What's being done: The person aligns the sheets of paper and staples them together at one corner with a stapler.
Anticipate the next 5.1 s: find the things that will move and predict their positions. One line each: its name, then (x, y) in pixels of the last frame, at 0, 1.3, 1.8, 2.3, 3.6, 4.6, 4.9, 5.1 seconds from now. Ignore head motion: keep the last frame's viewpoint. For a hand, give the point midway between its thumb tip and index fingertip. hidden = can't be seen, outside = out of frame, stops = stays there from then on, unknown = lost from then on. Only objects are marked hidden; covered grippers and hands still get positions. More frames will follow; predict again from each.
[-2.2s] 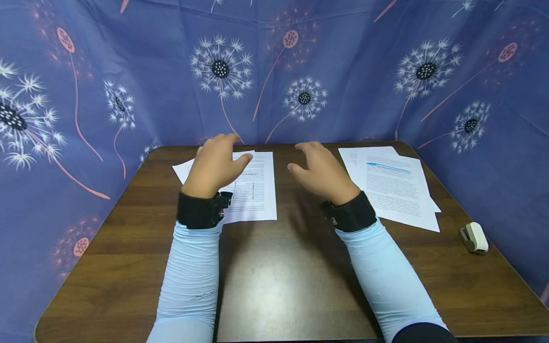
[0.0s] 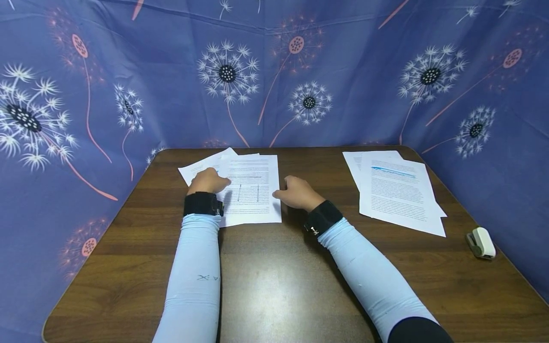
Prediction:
printed sheet with two vertical blue lines: (250, 188) (256, 188) (256, 187) (256, 187) (266, 173) (295, 141) (305, 145) (306, 154)
left hand: (225, 180) (230, 182) (234, 181) (236, 180) (233, 169) (253, 142) (262, 146) (266, 152)
right hand: (284, 187) (280, 189) (279, 188) (279, 189) (298, 177) (340, 135) (351, 137) (353, 147)

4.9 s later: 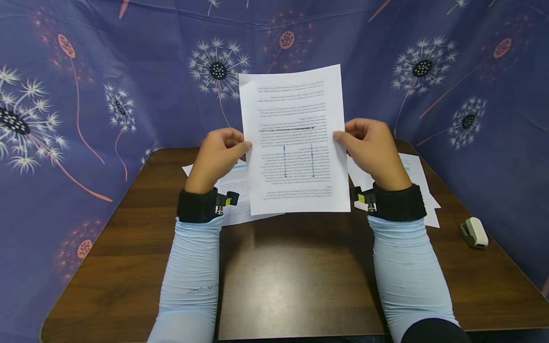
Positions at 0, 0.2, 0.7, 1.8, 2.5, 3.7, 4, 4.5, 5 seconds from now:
printed sheet with two vertical blue lines: (295, 141) (297, 150) (291, 173) (306, 225) (303, 230) (284, 248) stops
printed sheet with blue highlighted heading: (238, 186) (238, 186) (238, 186) (238, 186) (238, 186) (238, 186) (238, 186) (238, 186) (217, 194)
left hand: (253, 143) (257, 149) (263, 181) (272, 224) (271, 227) (243, 222) (219, 205) (208, 189) (208, 190)
right hand: (341, 132) (344, 142) (345, 175) (346, 220) (350, 222) (346, 214) (326, 201) (282, 188) (258, 187)

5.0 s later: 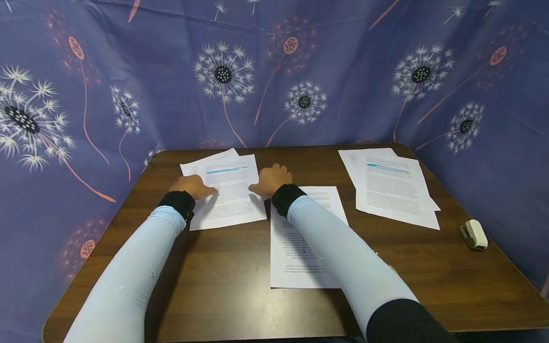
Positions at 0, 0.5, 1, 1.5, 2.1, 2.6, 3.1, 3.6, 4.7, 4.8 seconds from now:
printed sheet with blue highlighted heading: (229, 191) (226, 190) (223, 192) (222, 191) (215, 189) (224, 189) (249, 191) (271, 194) (313, 221) (315, 223)
left hand: (211, 191) (209, 191) (209, 193) (206, 192) (198, 180) (204, 177) (221, 180) (239, 189) (276, 220) (277, 222)
right hand: (261, 189) (255, 191) (252, 192) (253, 188) (253, 178) (264, 174) (295, 178) (320, 183) (357, 213) (358, 216)

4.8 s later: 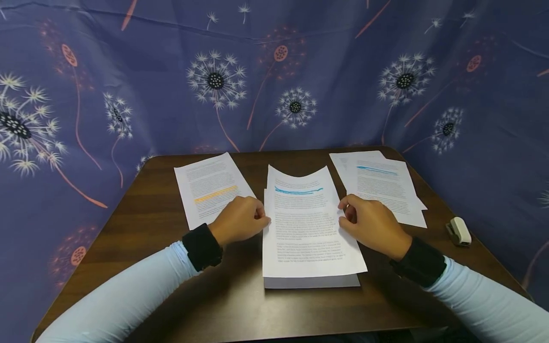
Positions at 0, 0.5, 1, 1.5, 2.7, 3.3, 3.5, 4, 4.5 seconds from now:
printed sheet with blue highlighted heading: (305, 221) (306, 229) (306, 233) (306, 233) (305, 233) (304, 236) (284, 240) stops
left hand: (270, 223) (271, 233) (270, 239) (271, 241) (271, 240) (272, 238) (271, 234) (227, 202) (195, 195)
right hand: (348, 215) (347, 224) (346, 229) (345, 233) (345, 237) (342, 237) (339, 232) (304, 207) (263, 186)

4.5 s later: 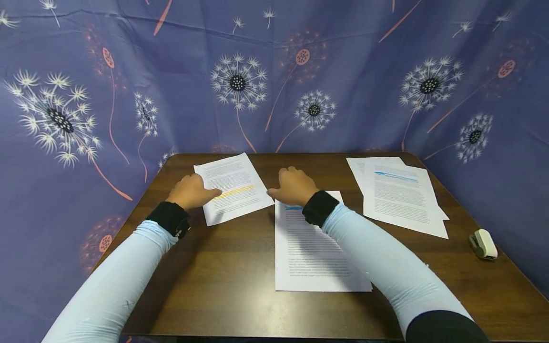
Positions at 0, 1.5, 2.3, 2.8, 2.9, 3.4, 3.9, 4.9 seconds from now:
printed sheet with orange highlight: (232, 187) (233, 186) (230, 187) (231, 189) (232, 189) (239, 185) (251, 180) (297, 188)
left hand: (214, 192) (216, 200) (209, 198) (208, 196) (209, 194) (211, 189) (221, 184) (260, 190)
right hand: (280, 187) (262, 192) (260, 186) (263, 180) (264, 178) (271, 171) (290, 172) (342, 187)

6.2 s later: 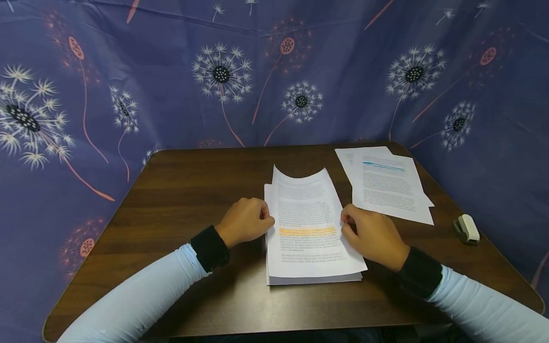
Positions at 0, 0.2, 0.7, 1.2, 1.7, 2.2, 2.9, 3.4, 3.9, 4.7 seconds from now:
printed sheet with orange highlight: (307, 225) (309, 226) (308, 230) (307, 230) (308, 232) (308, 232) (309, 232) (317, 233) stops
left hand: (273, 223) (273, 226) (273, 231) (273, 234) (272, 235) (272, 236) (274, 235) (289, 223) (328, 191) (363, 186)
right hand: (351, 225) (352, 227) (350, 231) (350, 236) (350, 237) (350, 238) (349, 237) (352, 230) (377, 197) (417, 176)

